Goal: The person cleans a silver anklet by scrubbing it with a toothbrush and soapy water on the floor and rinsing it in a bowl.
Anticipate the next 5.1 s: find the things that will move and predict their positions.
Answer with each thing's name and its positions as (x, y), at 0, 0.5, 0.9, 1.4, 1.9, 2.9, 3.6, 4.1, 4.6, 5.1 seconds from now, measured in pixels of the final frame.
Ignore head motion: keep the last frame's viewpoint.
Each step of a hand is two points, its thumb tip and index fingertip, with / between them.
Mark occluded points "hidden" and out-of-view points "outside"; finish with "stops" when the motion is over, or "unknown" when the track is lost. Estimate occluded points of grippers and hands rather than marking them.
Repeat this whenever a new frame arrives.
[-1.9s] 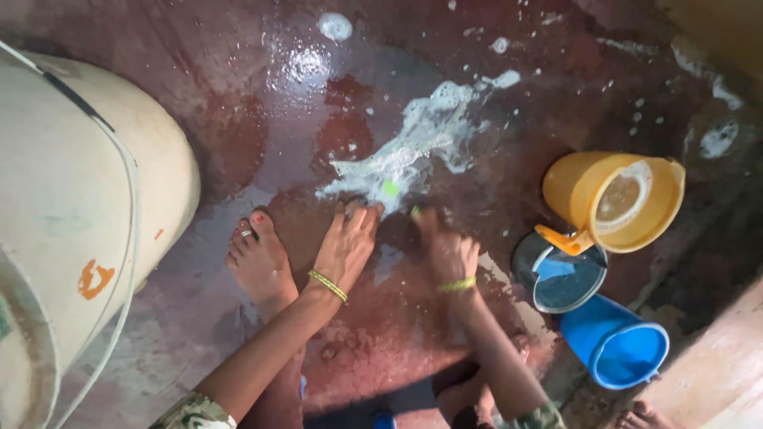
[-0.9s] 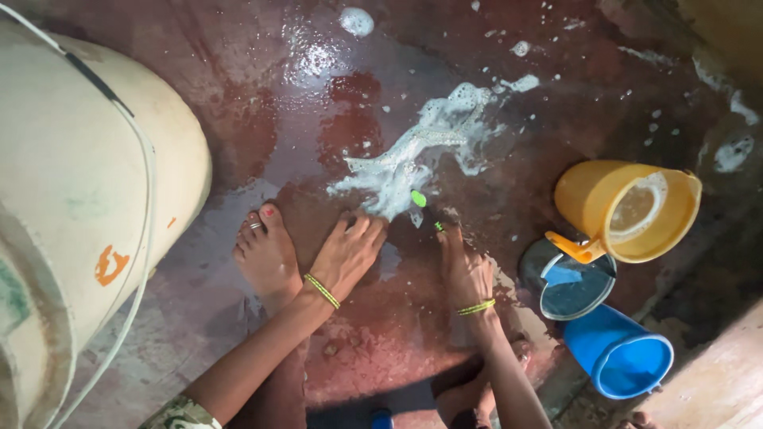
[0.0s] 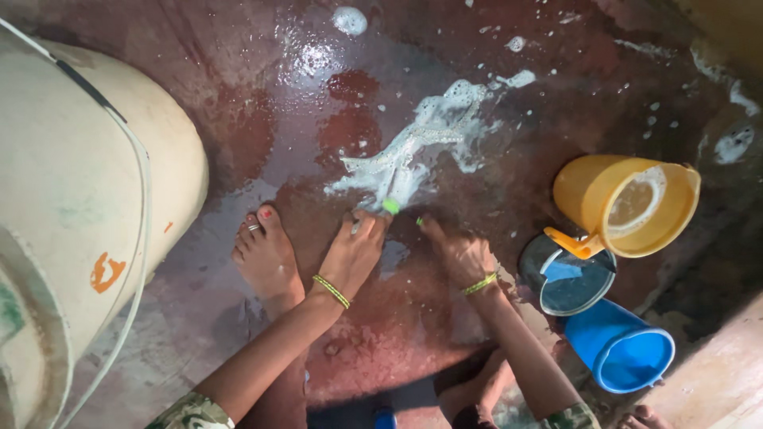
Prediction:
green and black toothbrush: (417, 219) (424, 218) (420, 211) (432, 188) (427, 197) (424, 218) (414, 229) (429, 210) (432, 202) (423, 225)
right hand: (441, 236)/(423, 219) (450, 233)/(432, 213) (447, 223)/(430, 205) (443, 205)/(445, 198) (443, 213)/(438, 203) (445, 231)/(432, 215) (428, 242)/(423, 226) (452, 227)/(439, 209) (449, 216)/(446, 202) (443, 233)/(434, 221)

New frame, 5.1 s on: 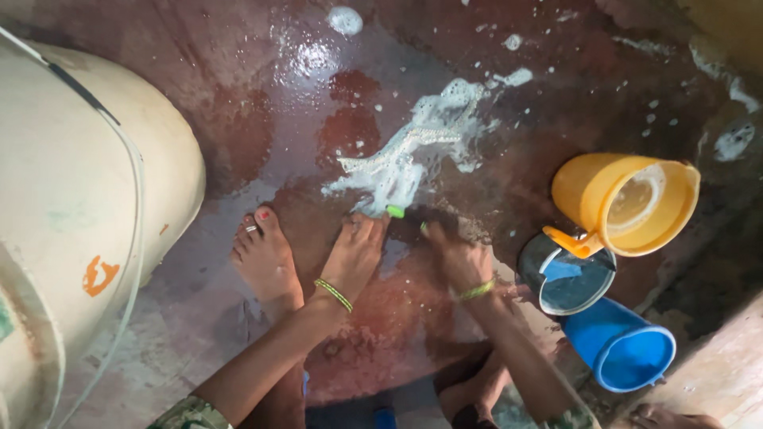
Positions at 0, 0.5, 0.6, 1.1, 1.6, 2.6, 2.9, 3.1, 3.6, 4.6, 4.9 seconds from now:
green and black toothbrush: (422, 226) (440, 195) (424, 219) (444, 201) (449, 196) (469, 138) (460, 194) (449, 225) (448, 127) (497, 176) (486, 160)
soapy silver anklet: (399, 143) (399, 143) (399, 143) (399, 143) (399, 143) (399, 143) (399, 143) (399, 143) (398, 163) (433, 198) (440, 200)
soapy silver anklet: (385, 191) (387, 191) (385, 188) (386, 192) (386, 193) (414, 187) stops
left hand: (367, 244)/(382, 210) (370, 242)/(382, 207) (369, 243)/(381, 207) (371, 252)/(378, 213) (367, 246)/(377, 210) (342, 267)/(364, 220) (353, 233)/(358, 216) (360, 212)/(367, 196) (356, 204)/(365, 184) (355, 216)/(359, 208) (382, 236)/(382, 234)
right hand: (442, 235)/(433, 223) (451, 210)/(457, 209) (439, 230)/(437, 226) (451, 222)/(455, 215) (450, 207)/(459, 204) (493, 154)/(481, 133) (463, 207)/(468, 189) (445, 236)/(451, 221) (468, 146)/(459, 118) (510, 190)/(513, 178) (515, 184)/(511, 159)

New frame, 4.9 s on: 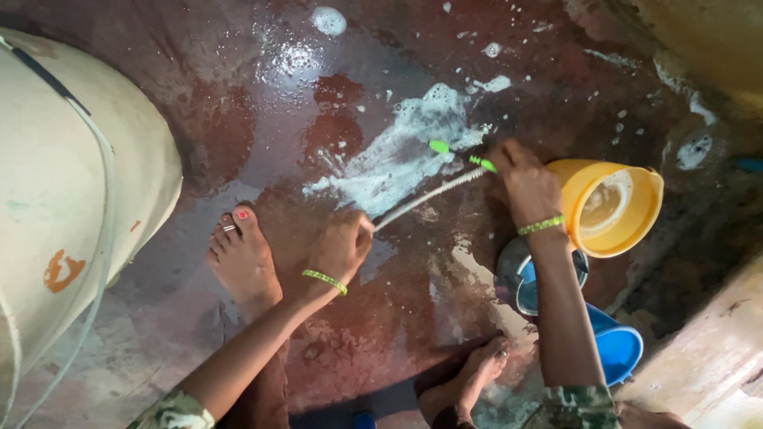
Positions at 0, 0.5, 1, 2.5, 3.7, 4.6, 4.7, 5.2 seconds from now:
green and black toothbrush: (472, 158) (484, 136) (406, 225) (430, 210) (438, 201) (443, 189) (400, 219) (417, 207)
soapy silver anklet: (428, 195) (420, 181) (426, 173) (427, 169) (425, 180) (423, 171) stops
soapy silver anklet: (403, 176) (403, 176) (417, 166) (414, 162) (412, 173) (409, 167) stops
left hand: (370, 232)/(369, 229) (356, 218)/(351, 209) (359, 211)/(364, 199) (358, 207)/(362, 196) (356, 213)/(357, 199) (351, 213)/(356, 204) (353, 214)/(357, 198) (356, 206)/(357, 200)
right hand: (499, 182)/(496, 158) (478, 166)/(488, 147) (416, 250)/(407, 226) (447, 209)/(445, 203) (442, 228)/(444, 212) (440, 229)/(445, 205) (423, 230)/(428, 210) (434, 224)/(440, 208)

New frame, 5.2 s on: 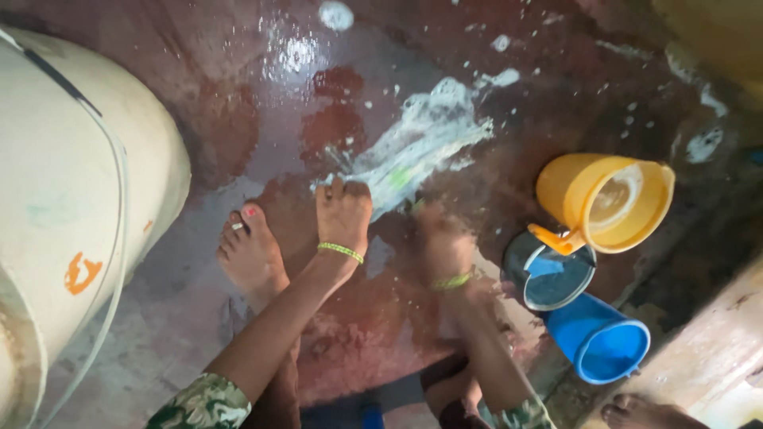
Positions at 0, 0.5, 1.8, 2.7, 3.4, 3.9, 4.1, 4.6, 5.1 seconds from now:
green and black toothbrush: (417, 203) (418, 202) (434, 187) (414, 208) (447, 185) (467, 166) (425, 206) (445, 196) (471, 169)
soapy silver anklet: (423, 164) (423, 165) (414, 166) (417, 167) (400, 172) (396, 170) (398, 168) (395, 176) (396, 178)
soapy silver anklet: (408, 158) (409, 159) (400, 163) (406, 161) (390, 167) (385, 165) (387, 163) (384, 170) (385, 172)
left hand: (356, 203)/(357, 197) (362, 208)/(357, 199) (363, 210)/(355, 202) (371, 195)/(373, 176) (373, 205)/(377, 191) (373, 206)/(378, 192) (367, 210)/(374, 196) (368, 212)/(374, 199) (369, 215)/(372, 202)
right hand: (434, 219)/(440, 203) (433, 227)/(442, 223) (434, 218)/(440, 208) (426, 217)/(430, 209) (447, 201)/(452, 193) (468, 173)/(474, 178) (442, 222)/(438, 207) (453, 212)/(460, 199) (475, 185)/(483, 187)

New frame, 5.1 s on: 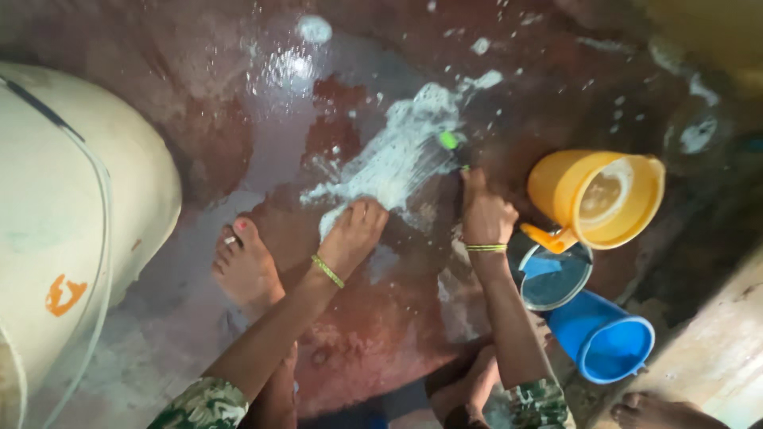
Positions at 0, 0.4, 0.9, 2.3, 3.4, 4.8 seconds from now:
green and black toothbrush: (464, 168) (436, 164) (427, 176) (389, 120) (400, 133) (469, 222)
soapy silver anklet: (387, 181) (384, 180) (377, 182) (378, 179) (396, 154) (419, 46)
soapy silver anklet: (377, 176) (373, 176) (366, 178) (365, 179) hidden (395, 189)
left hand: (363, 219)/(366, 206) (364, 218)/(368, 205) (363, 220)/(367, 206) (346, 232)/(355, 214) (377, 164)/(387, 141) (380, 183)/(386, 177)
right hand: (468, 184)/(476, 185) (447, 177)/(448, 174) (436, 193)/(440, 185) (385, 144)/(398, 122) (398, 162)/(412, 141) (464, 238)/(468, 215)

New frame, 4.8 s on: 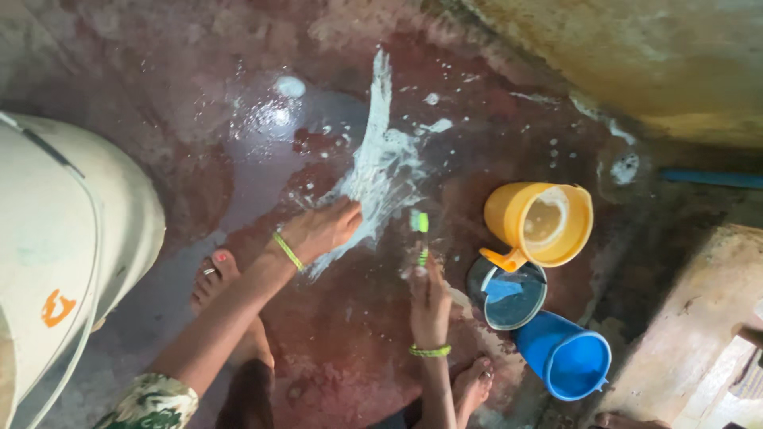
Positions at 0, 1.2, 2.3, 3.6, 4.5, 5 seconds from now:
green and black toothbrush: (423, 253) (357, 235) (348, 252) (365, 219) (371, 231) (388, 200)
soapy silver anklet: (355, 226) (333, 218) (322, 220) (332, 191) (325, 189) (326, 190)
left hand: (342, 221)/(347, 216) (320, 272)/(322, 256) (318, 265)/(318, 257) (310, 252)/(317, 231) (309, 254)/(315, 244) (311, 253)/(317, 245)
right hand: (419, 267)/(422, 247) (373, 248)/(343, 231) (371, 252)/(336, 247) (385, 227)/(351, 211) (390, 241)/(358, 225) (396, 218)/(373, 197)

